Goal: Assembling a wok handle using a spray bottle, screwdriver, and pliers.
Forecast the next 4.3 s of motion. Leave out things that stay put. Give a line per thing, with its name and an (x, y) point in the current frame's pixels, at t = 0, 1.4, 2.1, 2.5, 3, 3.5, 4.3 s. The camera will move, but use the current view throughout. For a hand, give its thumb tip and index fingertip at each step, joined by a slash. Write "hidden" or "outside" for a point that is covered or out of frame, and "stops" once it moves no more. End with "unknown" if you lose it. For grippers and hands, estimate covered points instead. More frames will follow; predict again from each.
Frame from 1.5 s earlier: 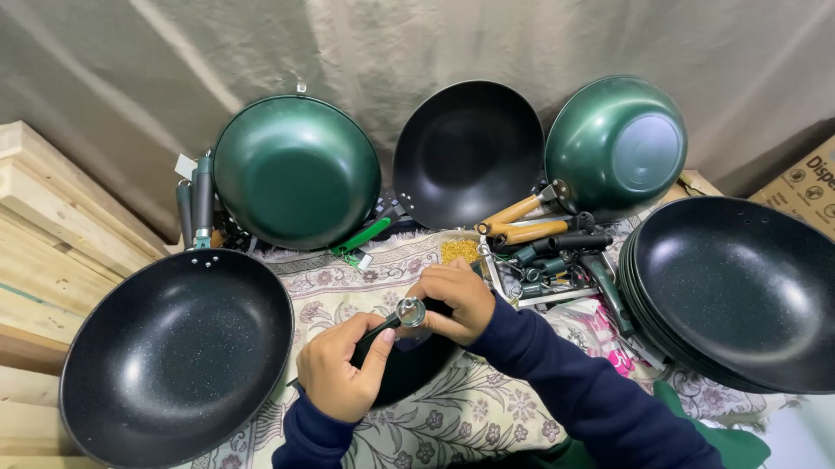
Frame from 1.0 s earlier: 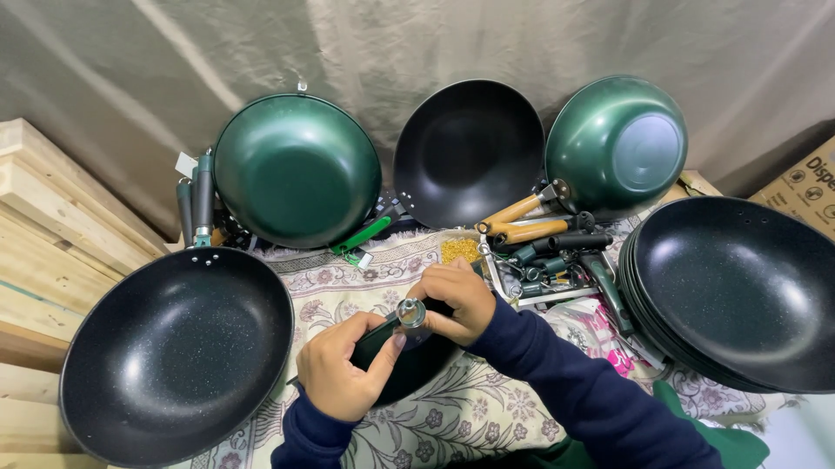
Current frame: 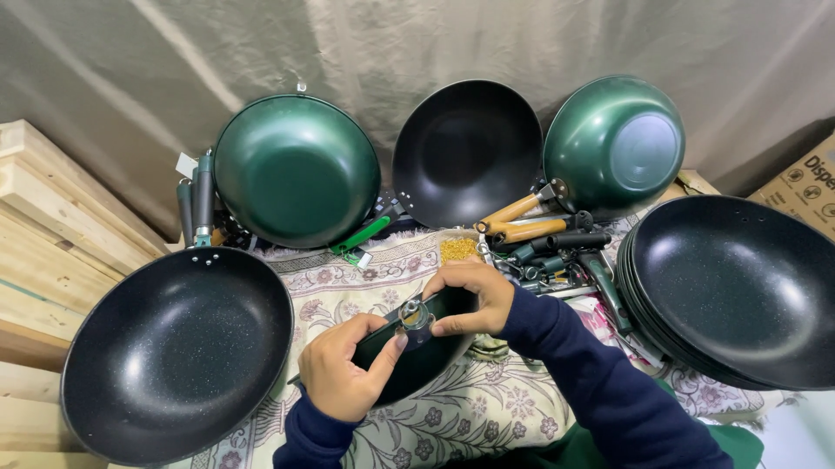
green wok without handle: (402, 352) (403, 350) (399, 347) (399, 341) (406, 302) (405, 286) (407, 287)
metal handle bracket: (415, 319) (415, 323) (411, 323) (413, 320) (383, 293) stops
left hand: (400, 335)/(387, 343) (413, 342)/(397, 343) (409, 342)/(384, 356) (411, 338)/(386, 348) (387, 312)/(368, 333) (383, 305)/(364, 320) (386, 309)/(369, 325)
right hand: (432, 332)/(428, 306) (425, 339)/(430, 311) (423, 337)/(426, 310) (430, 323)/(426, 290) (529, 269)/(530, 258) (560, 338)/(543, 320) (547, 322)/(541, 322)

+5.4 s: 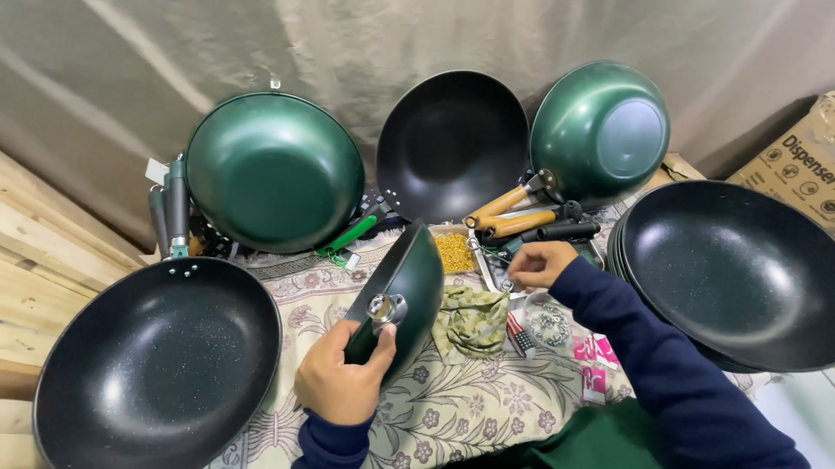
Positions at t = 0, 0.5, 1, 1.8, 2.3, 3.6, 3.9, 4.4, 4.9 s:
green wok without handle: (398, 300) (387, 312) (368, 332) (366, 330) (368, 328) (370, 327) (372, 326) (394, 327) (397, 299)
metal handle bracket: (386, 309) (395, 315) (410, 321) (416, 326) (417, 327) (413, 326) (408, 322) (405, 316) (389, 310)
small silver screw: (509, 272) (386, 238) hidden hidden hidden hidden hidden hidden hidden
left hand: (387, 326)/(366, 351) (395, 330)/(373, 355) (408, 336)/(383, 355) (410, 340)/(384, 361) (411, 341)/(385, 360) (410, 342)/(383, 355) (408, 341)/(381, 356) (406, 334)/(377, 352) (397, 327)/(388, 342)
right hand: (512, 278)/(513, 276) (394, 242)/(390, 233) (405, 303)/(394, 317) (415, 321)/(408, 325) (424, 326)/(416, 331) (414, 299)/(374, 320) (426, 301)/(363, 318) (427, 296)/(377, 314) (446, 246)/(439, 231)

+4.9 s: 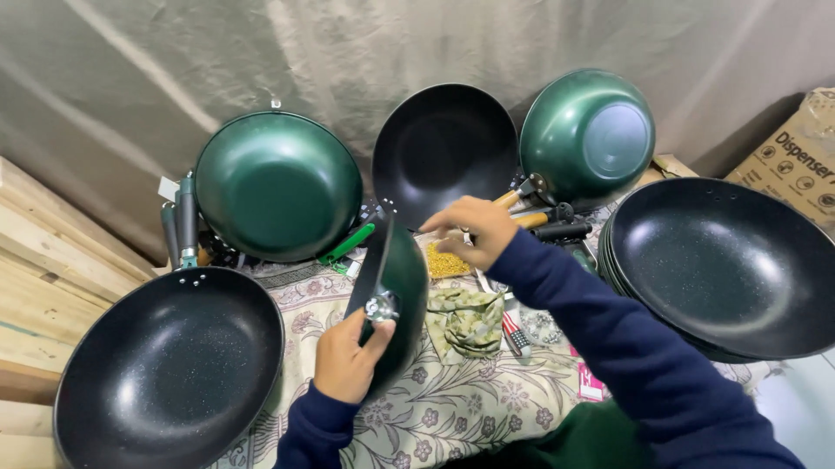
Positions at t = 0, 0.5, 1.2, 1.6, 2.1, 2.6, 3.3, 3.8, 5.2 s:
green wok without handle: (389, 297) (353, 291) (357, 289) (365, 290) (376, 291) (383, 292) stops
metal handle bracket: (381, 307) (328, 295) (334, 299) (346, 302) (376, 309) (401, 317) stops
small silver nut: hidden hidden hidden hidden (437, 294) (412, 310) (417, 318) stops
left hand: (388, 323)/(382, 339) (346, 304)/(343, 307) (352, 308)/(348, 302) (361, 313)/(360, 300) (385, 321)/(387, 333) (406, 327)/(403, 339) (409, 328)/(410, 336) (409, 326)/(408, 341) (412, 330)/(414, 337)
right hand: (432, 245)/(425, 231) (533, 304)/(526, 301) (528, 324)/(525, 320) (536, 321)/(532, 315) (438, 300)/(441, 297) (413, 316)/(418, 312) stops

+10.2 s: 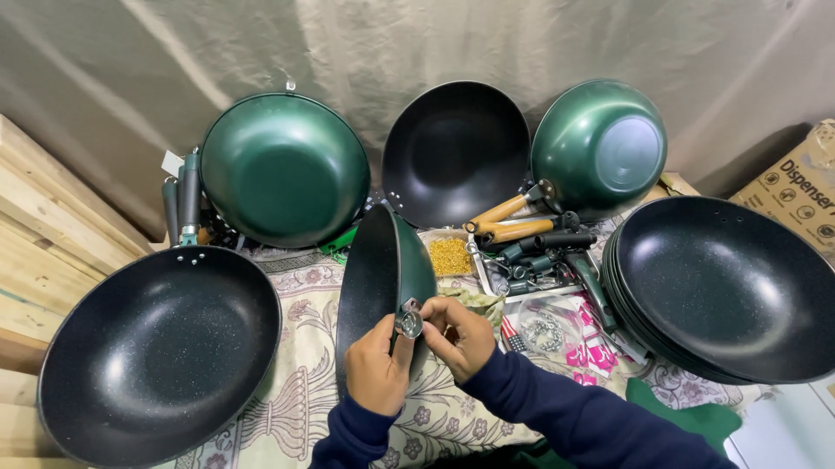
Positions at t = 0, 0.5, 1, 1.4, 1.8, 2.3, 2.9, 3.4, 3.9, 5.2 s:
green wok without handle: (385, 293) (386, 294) (394, 297) (411, 326) (411, 327) (403, 325) (406, 298) (405, 280) (403, 280) (399, 295)
metal handle bracket: (408, 320) (407, 323) (410, 327) (421, 341) (423, 337) (423, 339) (410, 322) (416, 312) (413, 312) (409, 329)
left hand: (413, 328)/(416, 324) (411, 333)/(408, 343) (412, 331)/(401, 348) (414, 345)/(392, 362) (418, 342)/(420, 330) (419, 343)/(406, 351) (404, 331)/(394, 348) (413, 320)/(412, 326) (410, 319)/(407, 325) (408, 331)/(398, 348)
right hand: (423, 325)/(421, 318) (420, 324)/(421, 316) (428, 315)/(433, 311) (438, 303)/(438, 305) (442, 301)/(441, 305) (439, 302)/(441, 302) (480, 261)/(478, 250) (538, 332)/(530, 325) (534, 346)/(529, 323) (443, 251)/(439, 247)

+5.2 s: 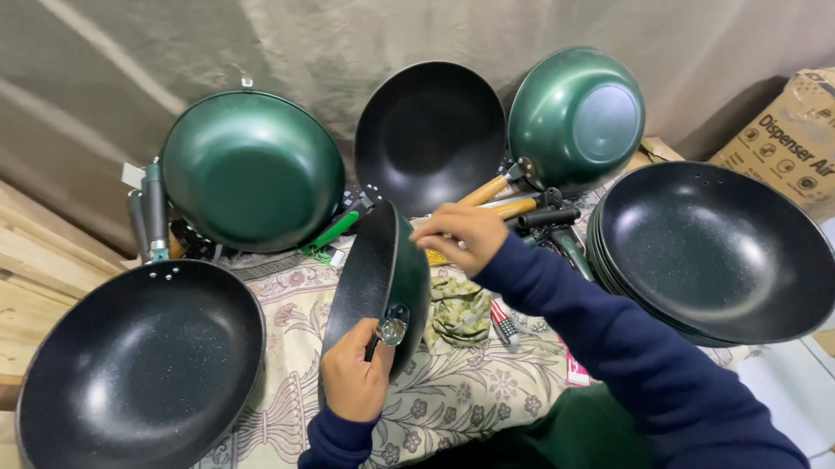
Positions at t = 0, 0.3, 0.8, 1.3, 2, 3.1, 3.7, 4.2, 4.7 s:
green wok without handle: (378, 294) (364, 312) (365, 320) (368, 322) (369, 319) (364, 280) (362, 273) (362, 273) (369, 277)
metal handle bracket: (391, 328) (395, 342) (394, 344) (399, 346) (393, 342) (366, 318) (364, 316) (367, 315) (377, 318)
left hand: (389, 331)/(383, 348) (386, 344)/(367, 369) (385, 348)/(383, 357) (394, 351)/(393, 350) (388, 345)/(378, 353) (368, 324)/(362, 293) (367, 323)/(355, 295) (370, 323)/(362, 297) (379, 326)/(371, 296)
right hand: (419, 244)/(415, 240) (373, 297)/(368, 307) (391, 318)/(388, 323) (398, 316)/(394, 323) (377, 322)/(406, 299) (500, 274)/(502, 275) (526, 305)/(526, 297) (529, 307)/(530, 294) (525, 301)/(528, 289)

